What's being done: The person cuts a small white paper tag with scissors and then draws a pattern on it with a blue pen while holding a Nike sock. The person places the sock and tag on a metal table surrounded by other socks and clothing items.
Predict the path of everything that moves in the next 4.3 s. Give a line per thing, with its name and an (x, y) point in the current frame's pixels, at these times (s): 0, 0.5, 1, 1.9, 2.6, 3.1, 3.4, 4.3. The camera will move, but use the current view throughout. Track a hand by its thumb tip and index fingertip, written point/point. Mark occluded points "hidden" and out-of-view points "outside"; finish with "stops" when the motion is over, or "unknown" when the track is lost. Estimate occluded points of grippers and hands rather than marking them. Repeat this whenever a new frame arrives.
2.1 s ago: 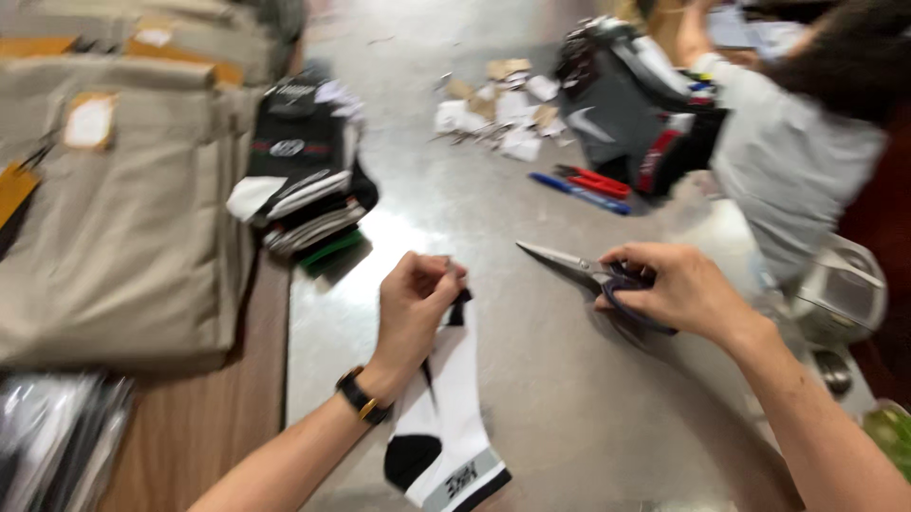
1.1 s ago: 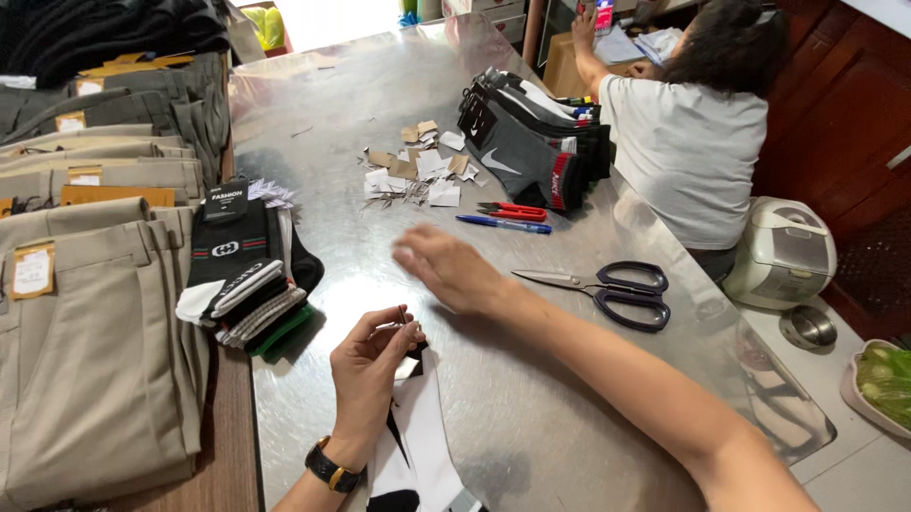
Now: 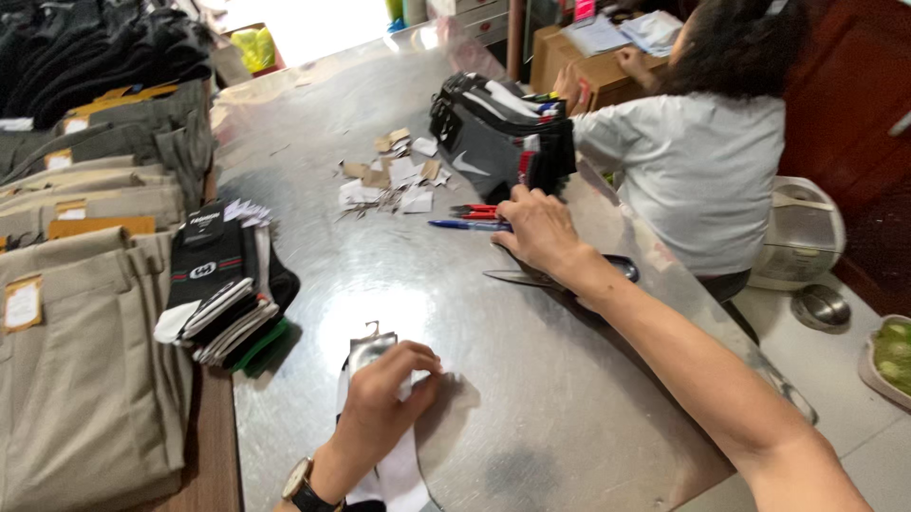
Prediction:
blue ballpoint pen: (473, 225) (457, 218) (495, 301) (502, 263) (522, 290) (522, 318) stops
small white paper tag: hidden hidden (465, 357) (468, 353) (453, 351) (444, 354) stops
left hand: (435, 382)/(433, 370) (472, 416)/(462, 373) (482, 438)/(462, 370) (481, 443)/(459, 371) (470, 433)/(448, 365) (462, 432)/(443, 365) (462, 436)/(442, 366) (462, 439)/(443, 371)
right hand: (492, 235)/(505, 218) (499, 232)/(498, 234) (522, 246)/(513, 261) (533, 242)/(500, 250) (504, 299)/(500, 296) (484, 340)/(490, 336) stops

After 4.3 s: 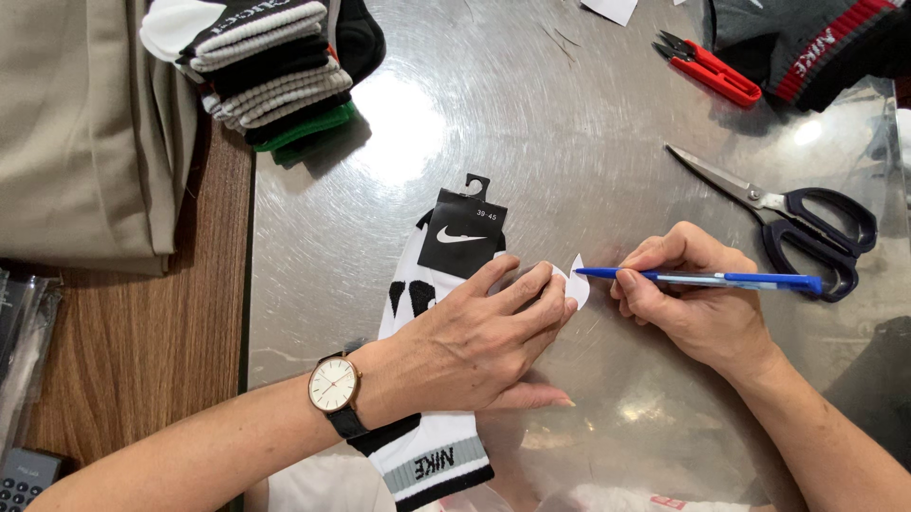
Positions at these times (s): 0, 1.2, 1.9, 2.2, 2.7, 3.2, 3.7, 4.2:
right hand: (622, 278)/(635, 277) (635, 265)/(642, 265) (634, 266)/(647, 267) (634, 269)/(651, 271) (636, 277)/(652, 276) (635, 285)/(652, 286) (630, 300)/(652, 298) (626, 282)/(641, 284)

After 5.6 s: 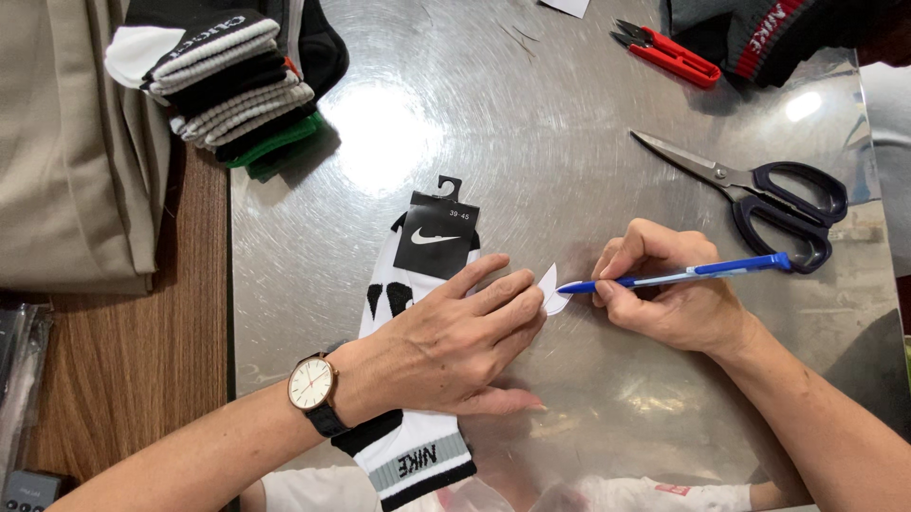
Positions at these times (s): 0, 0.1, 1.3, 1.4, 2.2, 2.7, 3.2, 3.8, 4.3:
blue ballpoint pen: (673, 276) (670, 276) (671, 263) (672, 264) (666, 262) (661, 268) (655, 275) (653, 281) (653, 283)
left hand: (539, 412)/(529, 316) (541, 411)/(531, 317) (540, 413)/(531, 319) (540, 411)/(531, 318) (536, 419)/(540, 305) (537, 418)/(540, 304) (538, 415)/(539, 304) (535, 412)/(538, 303) (502, 381)/(532, 314)
right hand: (602, 289)/(619, 282) (600, 290)/(616, 283) (602, 268)/(616, 266) (601, 268)/(616, 266) (596, 259)/(607, 259) (591, 267)/(604, 267) (590, 280)/(600, 278) (585, 293)/(600, 289) (589, 301)/(601, 292)

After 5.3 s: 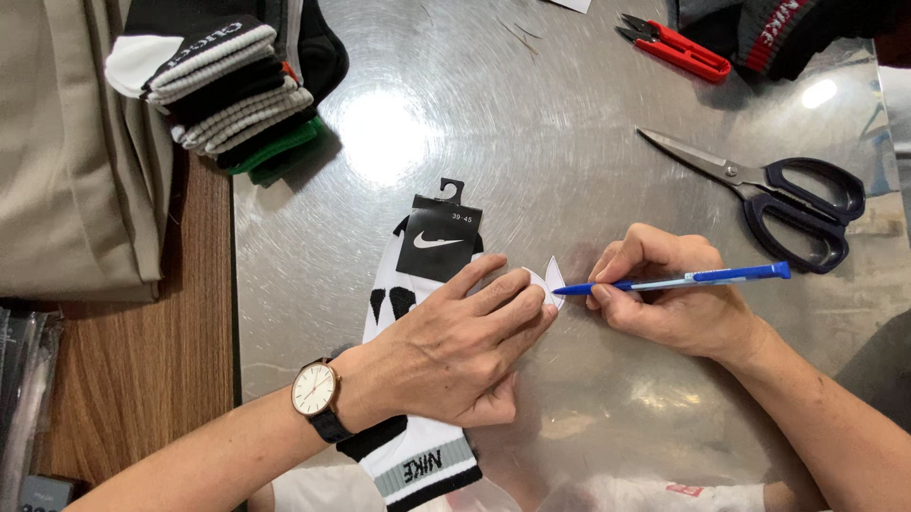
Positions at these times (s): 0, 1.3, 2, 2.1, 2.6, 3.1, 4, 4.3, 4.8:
right hand: (600, 294)/(614, 287) (604, 271)/(616, 268) (606, 294)/(619, 286) (608, 290)/(623, 284) (605, 295)/(620, 286) (601, 298)/(617, 290) (605, 275)/(619, 272) (604, 290)/(619, 284) (609, 295)/(626, 291)

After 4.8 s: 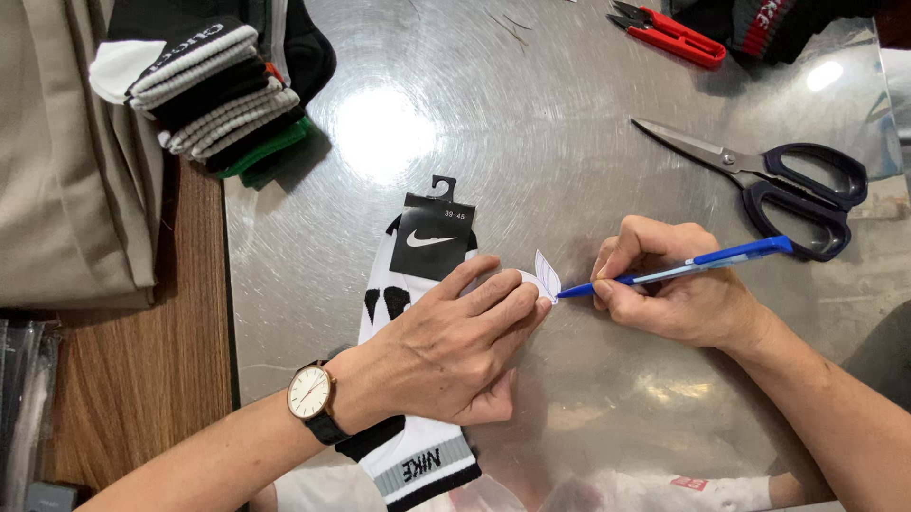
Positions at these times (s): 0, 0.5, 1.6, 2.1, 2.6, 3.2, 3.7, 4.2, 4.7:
small white paper tag: (545, 279) (546, 278) (545, 278) (548, 282) (548, 282) (549, 283) (551, 287) (559, 297) (558, 297)
left hand: (502, 375)/(537, 301) (502, 370)/(538, 299) (501, 373)/(535, 301) (497, 378)/(536, 302) (499, 377)/(538, 302) (499, 379)/(537, 304) (499, 379)/(539, 309) (510, 383)/(541, 322) (510, 383)/(541, 323)
right hand: (604, 291)/(621, 286) (601, 288)/(617, 281) (601, 296)/(620, 289) (597, 270)/(606, 263) (594, 270)/(603, 266) (595, 273)/(605, 269) (608, 278)/(622, 270) (607, 294)/(623, 287) (603, 285)/(620, 278)

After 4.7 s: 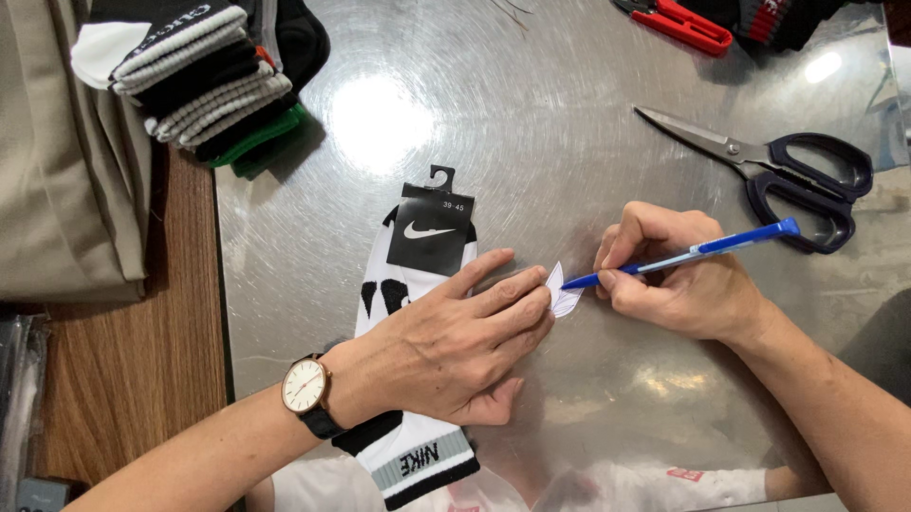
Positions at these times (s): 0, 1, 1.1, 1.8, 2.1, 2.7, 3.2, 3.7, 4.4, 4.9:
blue ballpoint pen: (680, 257) (689, 274) (693, 267) (678, 269) (680, 261) (679, 273) (679, 278) (677, 273) (678, 274) (673, 284)
left hand: (512, 380)/(545, 318) (512, 380)/(542, 318) (513, 379)/(543, 317) (511, 378)/(543, 316) (511, 379)/(543, 317) (512, 382)/(540, 318) (515, 385)/(530, 324) stops
right hand: (608, 279)/(625, 272) (614, 297)/(635, 289) (615, 292)/(635, 285) (607, 291)/(624, 284) (607, 280)/(623, 273) (606, 297)/(625, 289) (606, 300)/(624, 293) (602, 294)/(623, 287) (603, 297)/(621, 289) (601, 305)/(620, 296)

